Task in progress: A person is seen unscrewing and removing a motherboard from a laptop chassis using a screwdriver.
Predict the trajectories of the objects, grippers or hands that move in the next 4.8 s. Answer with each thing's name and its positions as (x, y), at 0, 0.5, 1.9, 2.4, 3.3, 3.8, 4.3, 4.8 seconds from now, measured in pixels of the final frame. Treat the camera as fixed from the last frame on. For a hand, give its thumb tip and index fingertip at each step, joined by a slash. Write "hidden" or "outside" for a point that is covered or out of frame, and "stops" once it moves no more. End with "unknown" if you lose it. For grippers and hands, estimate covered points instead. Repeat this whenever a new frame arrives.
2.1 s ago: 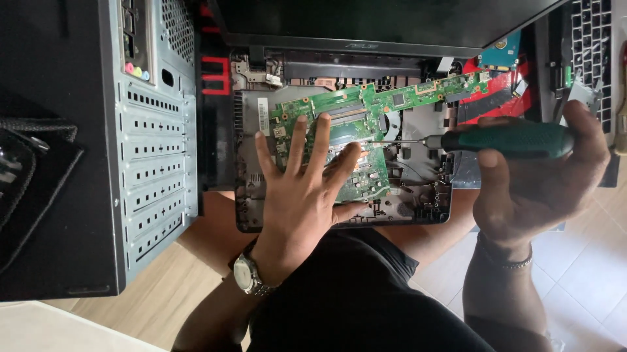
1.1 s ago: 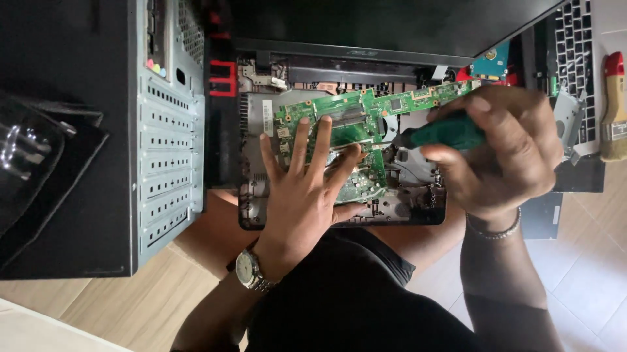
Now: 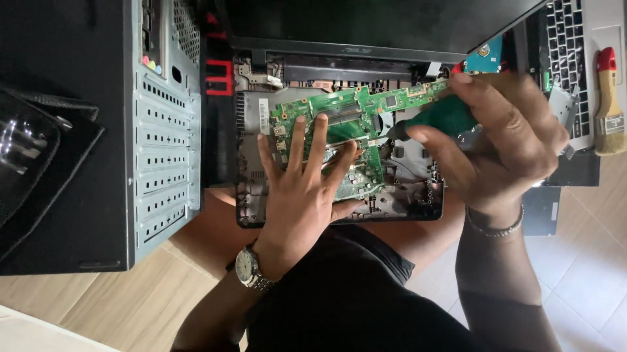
green-handled screwdriver: (427, 121) (421, 118) (418, 131) (422, 127) (416, 138) (418, 123) (437, 146) (619, 192)
left hand: (360, 205)/(352, 139) (359, 205)/(352, 140) (407, 157)/(409, 136) (405, 157)/(425, 130) (378, 164)/(397, 140) (392, 153)/(408, 134) (338, 210)/(344, 138) (343, 201)/(337, 135)
right hand: (416, 127)/(452, 78) (408, 133)/(442, 78) (395, 143)/(427, 108) (387, 136)/(438, 98) (380, 124)/(442, 89) (387, 111)/(441, 129) (415, 152)/(447, 129) outside

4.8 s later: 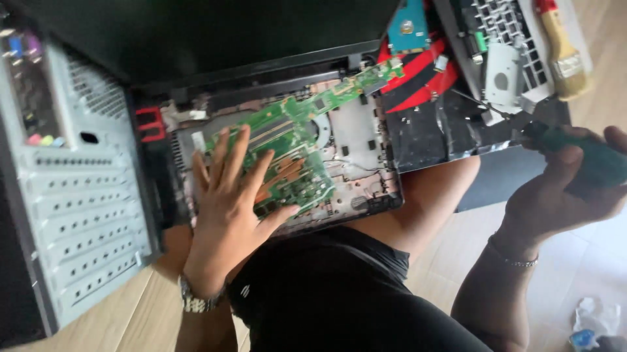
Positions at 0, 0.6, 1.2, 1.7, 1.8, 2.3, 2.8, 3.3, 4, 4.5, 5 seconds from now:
green-handled screwdriver: (554, 140) (528, 145) (476, 180) (444, 197) (444, 200) (445, 207) (438, 195) (432, 191) (425, 197) (427, 195) (412, 188)
left hand: (299, 207)/(271, 147) (299, 200)/(272, 154) (323, 202)/(318, 183) (324, 208)/(323, 194) (323, 206)/(321, 195) (323, 214)/(320, 205) (327, 217)/(323, 207) (314, 217)/(300, 198) (311, 218)/(303, 213) (314, 218)/(306, 210) (283, 204)/(274, 186)
right hand: (569, 146)/(609, 132) (538, 145)/(579, 138) (519, 191)/(534, 158) (483, 208)/(495, 170) (482, 213)/(499, 173) (488, 221)/(505, 177) (464, 204)/(517, 152) (468, 196)/(509, 153) (462, 200)/(501, 154) (461, 200)/(502, 153) (445, 194)/(486, 150)

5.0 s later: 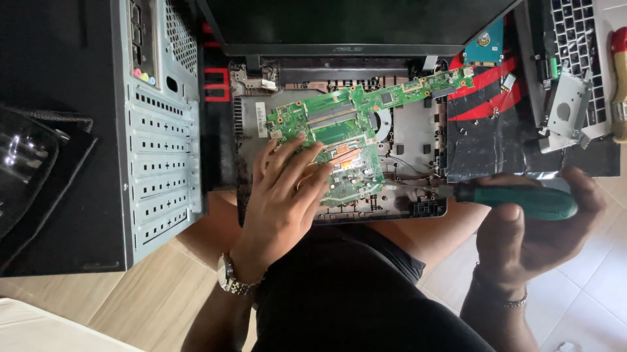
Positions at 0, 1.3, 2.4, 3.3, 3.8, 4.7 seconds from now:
green-handled screwdriver: (475, 194) (411, 177) (354, 186) (343, 176) (345, 181) (348, 171)
left hand: (330, 185)/(328, 165) (314, 190)/(318, 175) (351, 196)/(339, 184) (356, 190)/(342, 183) (359, 196)/(349, 177) (359, 183)/(342, 171)
right hand: (512, 205)/(569, 169) (417, 188)/(464, 154) (330, 222)/(344, 156) (329, 203)/(328, 169) (320, 218)/(327, 165) (334, 198)/(331, 152)

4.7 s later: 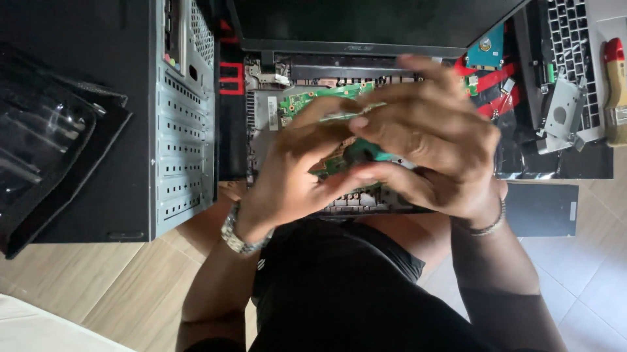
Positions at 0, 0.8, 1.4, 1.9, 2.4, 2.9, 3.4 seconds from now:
green-handled screwdriver: (364, 153) (362, 158) (361, 153) (360, 147) (515, 203) (509, 221) (509, 227)
green laptop motherboard: (349, 126) (349, 126) (349, 126) (349, 126) (349, 126) (361, 121) (383, 158)
left hand: (372, 166)/(356, 154) (365, 171)/(362, 153) (367, 167)/(349, 160) (357, 175)/(350, 156) (367, 159)/(359, 99) (399, 161)/(386, 67) (413, 155)/(407, 133)
right hand: (351, 176)/(352, 130) (336, 173)/(350, 126) (333, 169)/(346, 132) (339, 164)/(358, 127) (563, 202)/(608, 167) (553, 217)/(571, 192) (543, 219)/(561, 195)

